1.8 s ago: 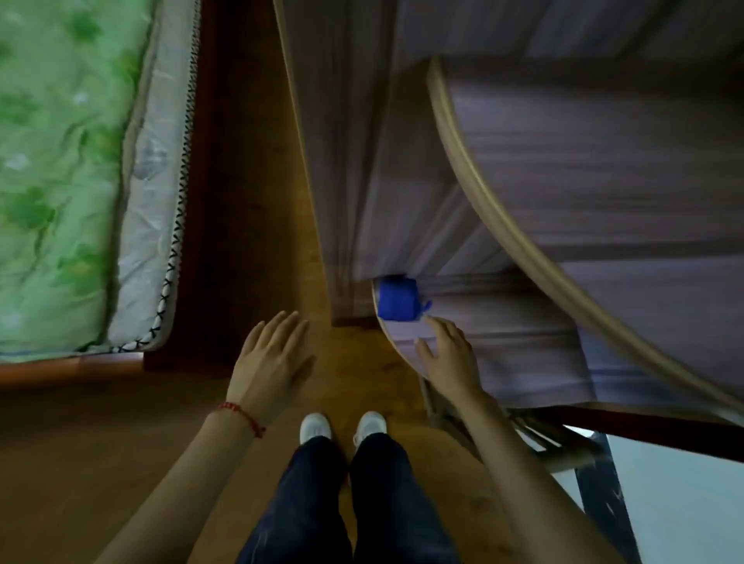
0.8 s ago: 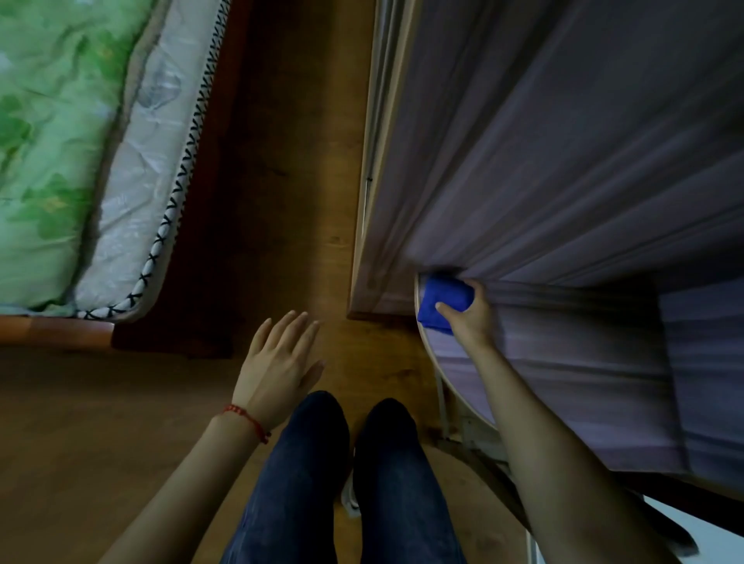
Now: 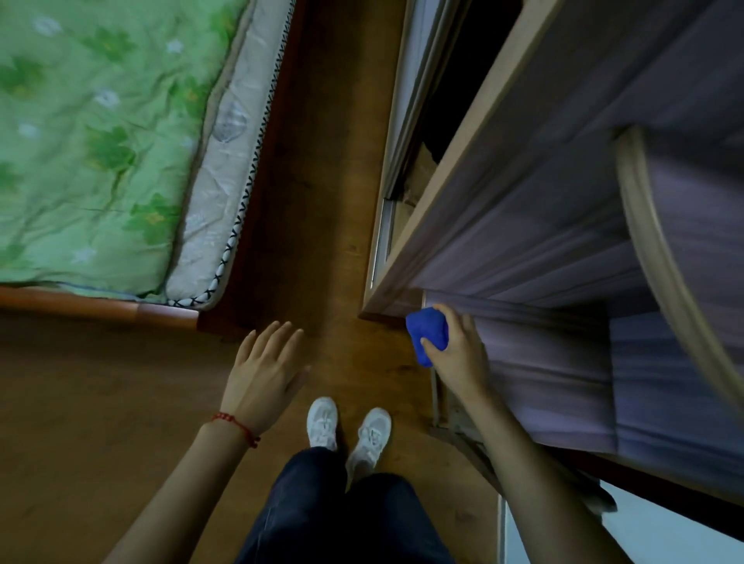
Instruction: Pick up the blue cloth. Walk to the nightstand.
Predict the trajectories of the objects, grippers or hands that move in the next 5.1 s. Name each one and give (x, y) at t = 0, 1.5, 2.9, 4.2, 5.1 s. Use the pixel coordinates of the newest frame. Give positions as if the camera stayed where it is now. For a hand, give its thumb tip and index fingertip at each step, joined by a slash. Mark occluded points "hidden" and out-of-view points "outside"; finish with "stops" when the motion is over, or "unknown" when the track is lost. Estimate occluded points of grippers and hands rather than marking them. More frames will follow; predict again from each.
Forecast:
blue cloth: (428, 334) outside outside outside outside
left hand: (313, 351)/(291, 347) outside outside unknown
right hand: (423, 337)/(434, 304) outside outside outside outside

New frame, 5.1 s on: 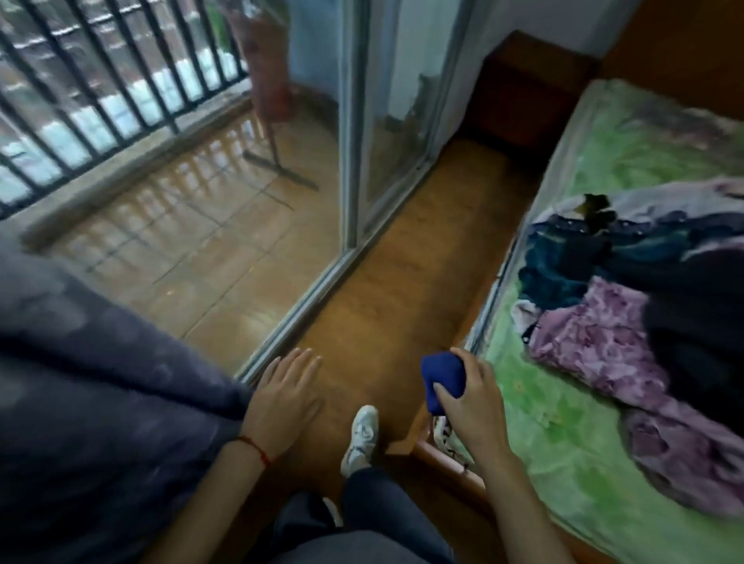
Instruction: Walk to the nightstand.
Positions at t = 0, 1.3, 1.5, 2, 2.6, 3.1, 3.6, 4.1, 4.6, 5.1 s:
blue cloth: (443, 380) (532, 156) (544, 137) (602, 86) (619, 47) (629, 35) (631, 26) (613, 42) (581, 78) (576, 83)
left hand: (329, 385)/(310, 372) (438, 138)/(444, 122) (465, 114)/(463, 106) (552, 46)/(528, 66) (577, 12)/(553, 35) (585, 13)/(567, 24) (596, 2)/(573, 21) (589, 11)/(570, 28) (564, 65)/(556, 70) (559, 74)/(549, 82)
right hand: (435, 381)/(448, 346) (530, 157)/(547, 144) (542, 137)/(559, 125) (600, 88)/(613, 75) (616, 48)/(629, 37) (628, 35)/(638, 27) (629, 26)/(638, 20) (610, 41)/(620, 39) (581, 76)/(589, 78) (570, 83)/(582, 83)

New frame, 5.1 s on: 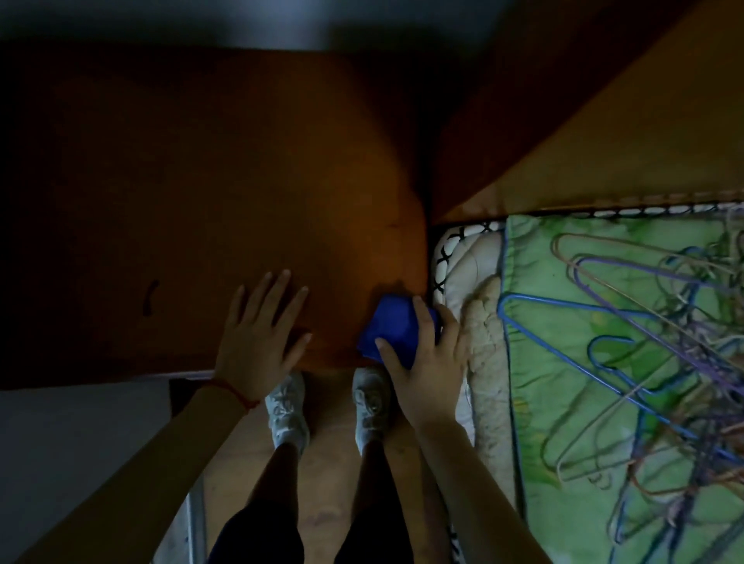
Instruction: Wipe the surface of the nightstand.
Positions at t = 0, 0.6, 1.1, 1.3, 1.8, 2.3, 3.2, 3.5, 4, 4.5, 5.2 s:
blue cloth: (398, 329) (395, 294) (398, 294) (391, 338) (393, 280) (388, 254) (375, 174) (380, 100) (336, 71) (345, 147) (347, 152)
left hand: (317, 321)/(298, 296) (308, 327)/(302, 286) (306, 329)/(300, 288) (306, 329)/(301, 287) (307, 329)/(302, 285) (302, 270)/(289, 235) (301, 241)/(292, 206) (303, 225)/(296, 191) stops
right hand: (377, 337)/(416, 298) (390, 286)/(435, 281) (394, 290)/(427, 290) (386, 339)/(420, 331) (374, 276)/(410, 265) (364, 252)/(412, 241) (352, 175)/(402, 160) (358, 93)/(414, 79) (320, 74)/(363, 47) (319, 156)/(364, 125) (326, 138)/(359, 129)

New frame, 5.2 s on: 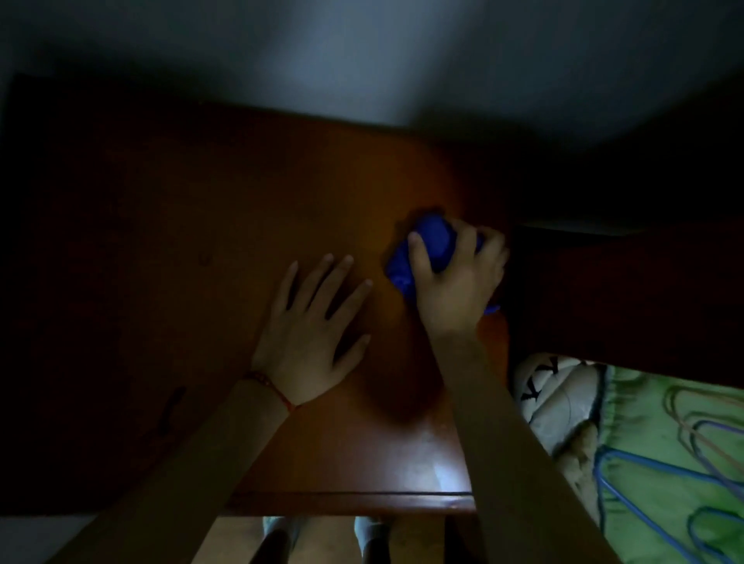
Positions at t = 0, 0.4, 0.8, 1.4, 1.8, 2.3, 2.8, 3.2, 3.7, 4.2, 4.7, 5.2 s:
blue cloth: (430, 254) (421, 322) (412, 401) (407, 452) (361, 469) (348, 428) (358, 373) (380, 263) (398, 180) (353, 151) (357, 170) (327, 274)
left hand: (366, 330)/(361, 280) (354, 370)/(344, 315) (331, 446)/(327, 388) (326, 445)/(321, 390) (261, 450)/(255, 398) (266, 445)/(258, 393) (282, 360)/(276, 312) (281, 360)/(276, 311) (303, 275)/(290, 233) (303, 274)/(289, 228) (301, 271)/(290, 227) (267, 383)/(252, 340)
right hand: (410, 237)/(445, 228) (396, 308)/(436, 294) (386, 388)/(421, 368) (382, 438)/(420, 429) (337, 455)/(378, 444) (322, 423)/(362, 395) (336, 360)/(373, 346) (360, 250)/(398, 244) (378, 161)/(412, 158) (335, 128)/(367, 119) (334, 156)/(364, 139) (304, 264)/(337, 241)

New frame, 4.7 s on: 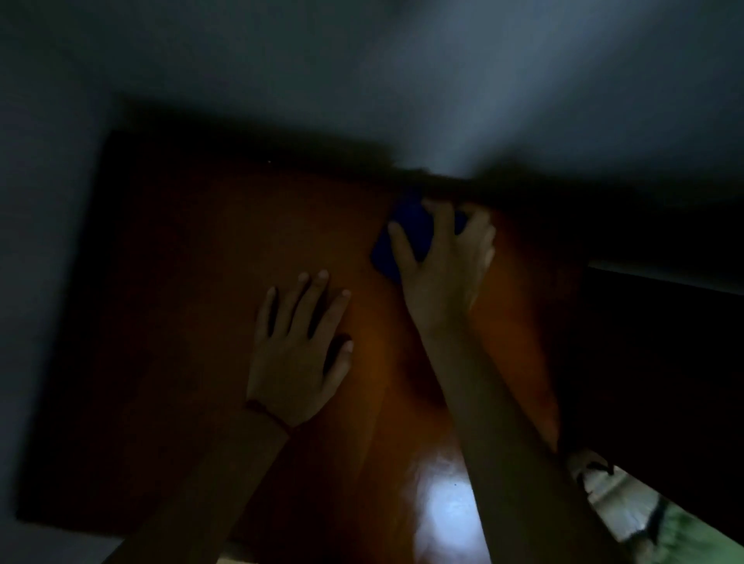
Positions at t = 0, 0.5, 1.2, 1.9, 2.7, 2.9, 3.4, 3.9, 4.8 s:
blue cloth: (414, 236) (373, 340) (365, 404) (347, 555) (318, 488) (322, 494) (321, 451) (334, 352) (338, 201)
left hand: (348, 332)/(341, 286) (306, 443)/(296, 393) (299, 455)/(294, 395) (283, 525)/(280, 468) (246, 515)/(250, 463) (251, 475)/(252, 423) (258, 449)/(261, 397) (276, 344)/(273, 300) (276, 340)/(275, 294)
right hand: (393, 224)/(425, 204) (353, 330)/(386, 306) (340, 390)/(377, 376) (322, 552)/(361, 524) (288, 475)/(330, 452) (293, 483)/(333, 462) (297, 438)/(333, 419) (307, 341)/(345, 322) (313, 184)/(350, 165)

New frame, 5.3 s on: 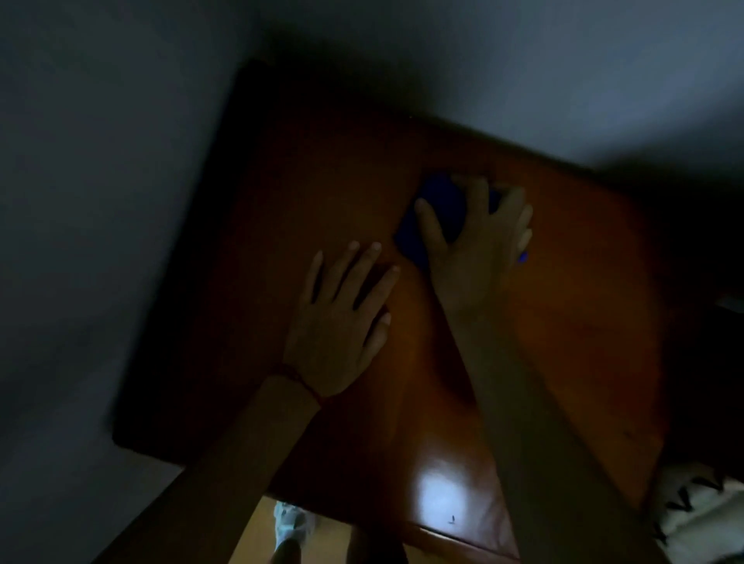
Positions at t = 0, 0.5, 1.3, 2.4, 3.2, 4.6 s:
blue cloth: (442, 219) (413, 335) (367, 425) (340, 406) (349, 360) (371, 139)
left hand: (385, 307)/(386, 267) (319, 413)/(319, 363) (290, 446)/(286, 392) (253, 472)/(249, 419) (278, 373)/(276, 325) (321, 289)/(312, 245)
right hand: (419, 199)/(451, 180) (390, 322)/(429, 308) (342, 411)/(383, 398) (317, 391)/(360, 370) (324, 341)/(358, 314) (343, 114)/(387, 83)

